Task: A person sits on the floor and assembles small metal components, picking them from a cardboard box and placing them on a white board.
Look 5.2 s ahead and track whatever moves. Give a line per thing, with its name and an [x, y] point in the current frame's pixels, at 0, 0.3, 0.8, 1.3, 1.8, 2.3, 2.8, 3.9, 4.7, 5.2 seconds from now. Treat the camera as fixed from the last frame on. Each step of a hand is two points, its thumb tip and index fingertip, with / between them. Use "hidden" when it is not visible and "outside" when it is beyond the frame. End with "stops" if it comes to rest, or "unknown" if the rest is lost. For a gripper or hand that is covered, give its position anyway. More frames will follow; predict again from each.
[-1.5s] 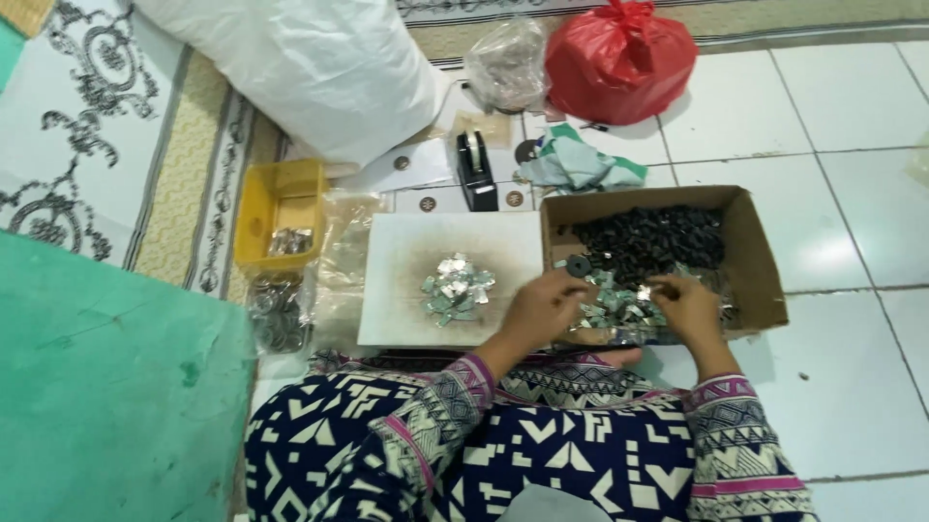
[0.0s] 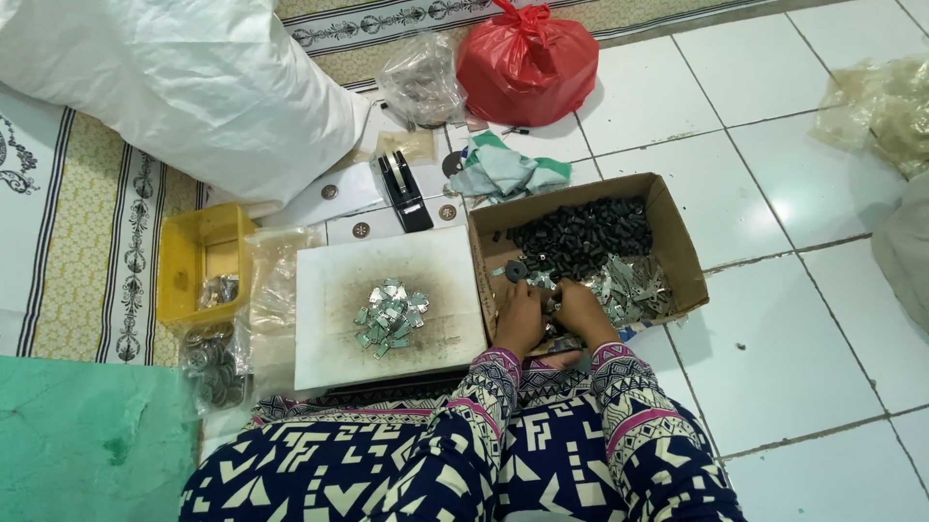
small silver metal piece: [552, 297] [552, 300] [550, 293] [551, 289] [550, 286] [551, 288] [553, 282] [381, 307] hidden hidden
left hand: [541, 315]/[535, 299] [537, 312]/[539, 304] [540, 291]/[539, 288] [554, 293]/[547, 290] [550, 286]/[547, 282] [547, 287]/[547, 282] [547, 277]/[544, 273] [358, 319]/[361, 305] [562, 299]/[568, 292] [560, 319]/[559, 292]
right hand: [555, 313]/[557, 296] [554, 315]/[554, 309] [556, 294]/[560, 285] [557, 293]/[559, 275] [555, 293]/[558, 267] [552, 295]/[556, 268] [557, 282]/[563, 258] [409, 315]/[401, 287] [609, 297]/[602, 292] [598, 292]/[583, 283]

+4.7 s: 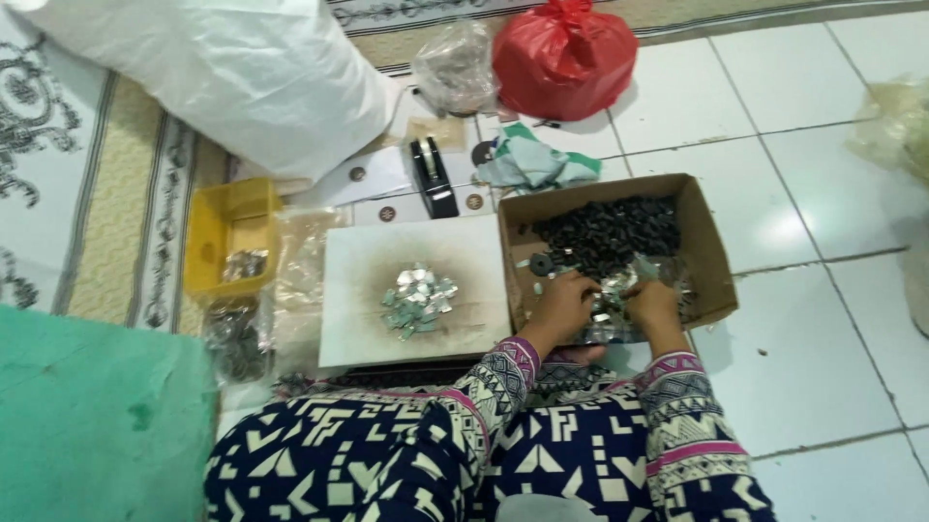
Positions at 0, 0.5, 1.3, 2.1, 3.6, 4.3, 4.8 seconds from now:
small silver metal piece: hidden hidden hidden [581, 278] [591, 273] [481, 277] [409, 282]
left hand: [591, 296]/[597, 290] [588, 317]/[587, 289] [573, 303]/[578, 291] [573, 277]/[573, 274] [586, 278]/[581, 270] [481, 285]/[473, 277] [380, 292]/[381, 281]
right hand: [633, 299]/[626, 293] [626, 292]/[611, 282] [590, 300]/[590, 297] [590, 284]/[593, 278] [601, 275]/[601, 236] [484, 284]/[486, 256] [426, 290]/[415, 266]

